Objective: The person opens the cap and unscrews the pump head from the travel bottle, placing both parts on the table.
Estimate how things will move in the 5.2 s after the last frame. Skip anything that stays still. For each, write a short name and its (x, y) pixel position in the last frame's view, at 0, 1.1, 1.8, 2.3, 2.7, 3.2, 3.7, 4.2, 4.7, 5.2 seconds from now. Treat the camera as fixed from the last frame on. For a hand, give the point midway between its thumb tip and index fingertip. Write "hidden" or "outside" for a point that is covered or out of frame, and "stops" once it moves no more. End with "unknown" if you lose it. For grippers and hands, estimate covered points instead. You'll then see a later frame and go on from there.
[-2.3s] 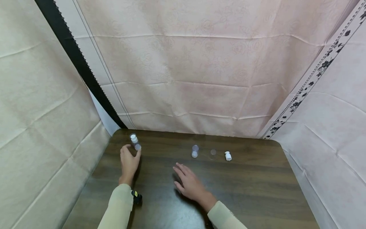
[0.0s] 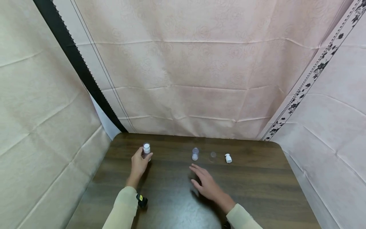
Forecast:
clear travel bottle body: (146, 155) (171, 161) (191, 167) (202, 172) (203, 173) (203, 174) (204, 175) (196, 172) (192, 171) (191, 170)
clear plastic cap: (147, 146) (179, 154) (201, 166) (211, 172) (213, 173) (214, 174) (214, 175) (215, 172) (218, 170) (218, 167)
white pump head: (147, 149) (177, 156) (198, 166) (208, 172) (210, 173) (211, 174) (210, 175) (204, 172) (200, 170) (198, 169)
left hand: (148, 151) (175, 159) (193, 167) (202, 172) (202, 173) (202, 174) (202, 175) (196, 173) (193, 172) (192, 171)
right hand: (189, 173) (211, 168) (215, 165) (209, 169) (209, 173) (210, 173) (210, 174) (214, 173) (217, 170) (217, 166)

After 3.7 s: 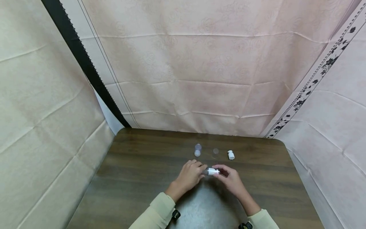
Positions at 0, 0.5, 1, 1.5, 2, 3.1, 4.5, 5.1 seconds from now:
clear travel bottle body: (206, 172) (199, 169) (194, 168) (193, 166) (193, 166) (193, 167) (205, 170) (205, 169)
clear plastic cap: (216, 172) (217, 169) (221, 167) (221, 164) (215, 162) (216, 163) hidden hidden
white pump head: (213, 172) (206, 169) (202, 166) (201, 165) (200, 165) (201, 166) (211, 170) (212, 169)
left hand: (205, 171) (198, 169) (195, 168) (194, 167) (194, 166) (194, 167) (203, 168) (204, 168)
right hand: (212, 171) (217, 169) (219, 167) (219, 163) (213, 162) (214, 165) (207, 168) (207, 168)

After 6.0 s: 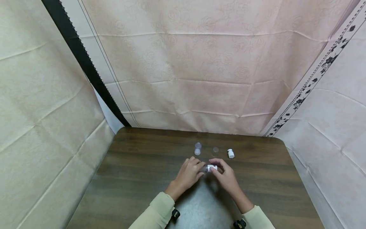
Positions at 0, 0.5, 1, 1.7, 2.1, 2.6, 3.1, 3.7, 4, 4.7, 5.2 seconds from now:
white pump head: (212, 168) (210, 169) (212, 168) (211, 168) (212, 167) (212, 167) (211, 168) (212, 168) (213, 167) (220, 162) (227, 161)
right hand: (208, 164) (209, 167) (208, 168) (209, 164) (209, 167) (208, 167) (210, 165) (209, 168) (209, 167) (219, 162) (227, 161)

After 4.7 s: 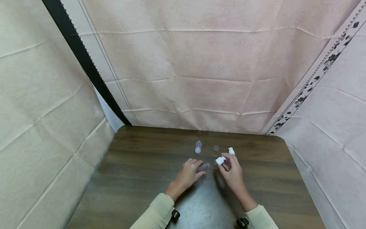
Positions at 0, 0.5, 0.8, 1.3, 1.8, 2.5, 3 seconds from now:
white pump head: (220, 160) (228, 159) (232, 161) (234, 164) (233, 167) stops
left hand: (203, 168) (201, 167) (200, 167) (199, 166) (199, 166) (198, 165) (198, 162)
right hand: (220, 160) (228, 159) (232, 160) (233, 163) stops

